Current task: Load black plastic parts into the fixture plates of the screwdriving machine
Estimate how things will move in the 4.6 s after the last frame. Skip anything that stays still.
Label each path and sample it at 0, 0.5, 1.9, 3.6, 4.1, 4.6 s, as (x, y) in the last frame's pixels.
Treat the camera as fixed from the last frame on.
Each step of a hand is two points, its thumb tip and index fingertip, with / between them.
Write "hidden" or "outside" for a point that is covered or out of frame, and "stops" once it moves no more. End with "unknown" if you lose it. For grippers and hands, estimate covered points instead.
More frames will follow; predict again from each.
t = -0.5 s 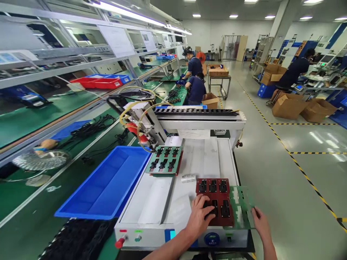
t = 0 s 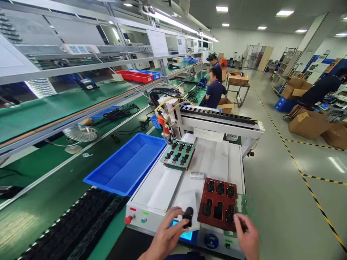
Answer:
black plastic plug part: (188, 216) (164, 232) (164, 238) outside outside outside
left hand: (184, 226)/(189, 221) (167, 238)/(167, 232) (170, 240)/(171, 235) outside outside outside
right hand: (233, 220)/(231, 220) (203, 225)/(207, 210) (199, 222)/(207, 206) unknown

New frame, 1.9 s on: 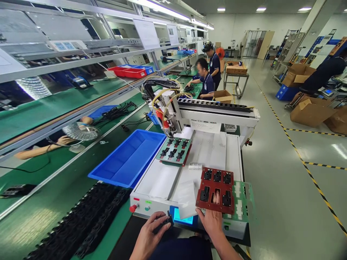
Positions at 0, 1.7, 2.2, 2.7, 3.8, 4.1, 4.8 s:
black plastic plug part: (164, 222) outside outside outside outside outside outside
left hand: (170, 223)/(171, 219) outside outside outside outside outside outside

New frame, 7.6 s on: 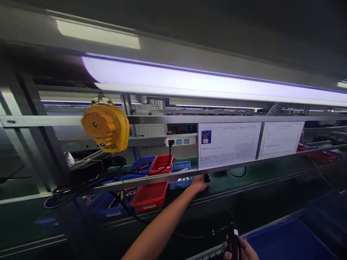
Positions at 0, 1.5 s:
black electric screwdriver: (234, 243) (230, 257)
left hand: (209, 184)/(211, 174) outside
right hand: (234, 228)/(227, 231) (224, 233)/(223, 223)

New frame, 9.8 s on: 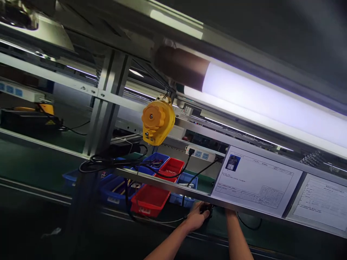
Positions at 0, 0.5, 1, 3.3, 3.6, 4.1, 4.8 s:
black electric screwdriver: (205, 209) (205, 208) outside hidden hidden hidden hidden
left hand: (208, 211)/(209, 204) (212, 215)/(212, 210) (168, 249)/outside unknown

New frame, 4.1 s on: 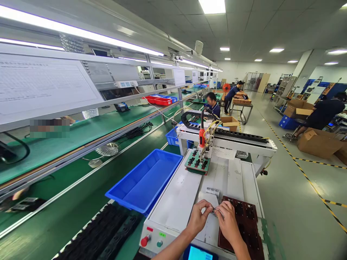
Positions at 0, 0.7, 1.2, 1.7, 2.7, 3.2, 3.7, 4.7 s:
black plastic plug part: hidden hidden (234, 242) (224, 235) (223, 233) outside outside hidden
white label sheet: (209, 203) (211, 209) (212, 213) (212, 213) (212, 213) (212, 213) (212, 213) (203, 201)
left hand: (213, 206)/(213, 212) (212, 217)/(212, 208) outside/(233, 224) (229, 255)/(222, 220) (229, 255)/(220, 220) outside/(218, 242) (203, 218)/(200, 209) (205, 195)/(202, 193)
right hand: (215, 210)/(213, 212) (234, 229)/(235, 216) (243, 220)/(247, 207) (236, 241)/(235, 250) (225, 245)/(225, 253) outside outside (215, 222)/(213, 213)

